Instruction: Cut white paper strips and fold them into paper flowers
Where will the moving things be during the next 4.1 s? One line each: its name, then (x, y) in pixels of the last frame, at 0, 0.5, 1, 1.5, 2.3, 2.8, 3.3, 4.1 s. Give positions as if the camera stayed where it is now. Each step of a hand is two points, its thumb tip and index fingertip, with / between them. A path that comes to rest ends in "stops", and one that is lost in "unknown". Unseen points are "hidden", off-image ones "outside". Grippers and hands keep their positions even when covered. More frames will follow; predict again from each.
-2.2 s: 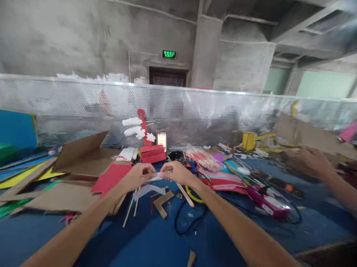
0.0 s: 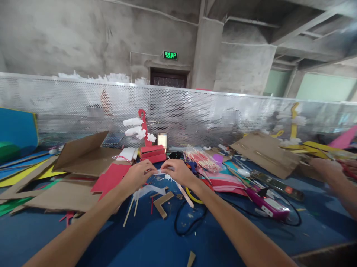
left hand: (157, 170)/(157, 174) (157, 170)/(156, 172) (157, 170)/(156, 173) (159, 177)/(156, 181) (159, 182)/(155, 184) (161, 182)/(158, 184) (162, 178)/(160, 175) (156, 165)/(157, 165)
right hand: (162, 170)/(161, 172) (162, 171)/(161, 170) (162, 171)/(161, 170) (160, 185)/(158, 176) (161, 178)/(158, 179) (163, 174)/(159, 170) (163, 170)/(161, 163) (159, 170)/(160, 165)

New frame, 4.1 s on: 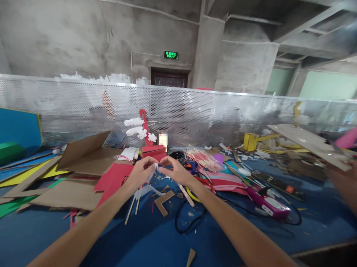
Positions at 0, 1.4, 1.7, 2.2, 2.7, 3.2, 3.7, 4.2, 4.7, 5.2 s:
small white paper strip: (156, 168) (156, 175) (159, 174) (161, 174) (161, 175) (161, 175) (159, 173) stops
left hand: (157, 165)/(158, 165) (158, 166)/(158, 164) (157, 168)/(158, 166) (157, 168)/(158, 167) (156, 171)/(158, 173) (157, 174)/(157, 177) (160, 175)/(157, 177) (160, 172)/(158, 175) stops
right hand: (160, 170)/(160, 165) (160, 175)/(161, 179) (161, 173)/(164, 177) (160, 173)/(161, 174) (160, 175)/(161, 176) (160, 176)/(160, 174) (160, 175)/(159, 176) (161, 171)/(158, 171) (161, 170)/(160, 171) (162, 167)/(163, 174)

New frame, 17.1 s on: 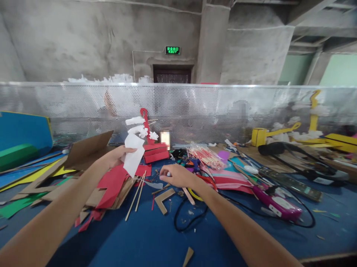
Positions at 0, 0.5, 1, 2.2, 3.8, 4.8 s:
white paper sheet: (134, 155) (156, 164) (159, 161) (149, 161) (130, 148) (135, 150)
yellow-handled scissors: (195, 194) (195, 194) (195, 194) (192, 184) (173, 169) (170, 169)
left hand: (139, 150)/(140, 151) (152, 159)/(151, 152) unknown
right hand: (162, 179)/(161, 175) (161, 165)/(161, 159) (169, 157)/(167, 156) (189, 176)/(192, 173) (172, 173)/(175, 174) (167, 173)/(172, 173)

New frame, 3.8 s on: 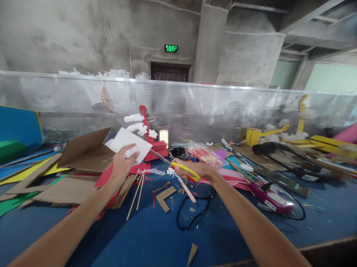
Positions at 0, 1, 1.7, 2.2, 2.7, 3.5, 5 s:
white paper sheet: (131, 145) (136, 148) (135, 148) (138, 148) (139, 149) (136, 149) (143, 152)
yellow-handled scissors: (176, 167) (173, 167) (172, 167) (172, 167) (171, 167) (169, 166) (168, 165)
left hand: (140, 153)/(136, 145) (143, 156)/(141, 149) (142, 155)/(139, 146) (145, 156)/(142, 145) (147, 156)/(144, 146) (141, 154)/(140, 147) (146, 156)/(143, 149)
right hand: (174, 171)/(176, 172) (169, 171)/(173, 172) (167, 171)/(170, 170) (167, 169)/(170, 171) (165, 171)/(169, 170) (164, 170)/(166, 168) (161, 168)/(164, 168)

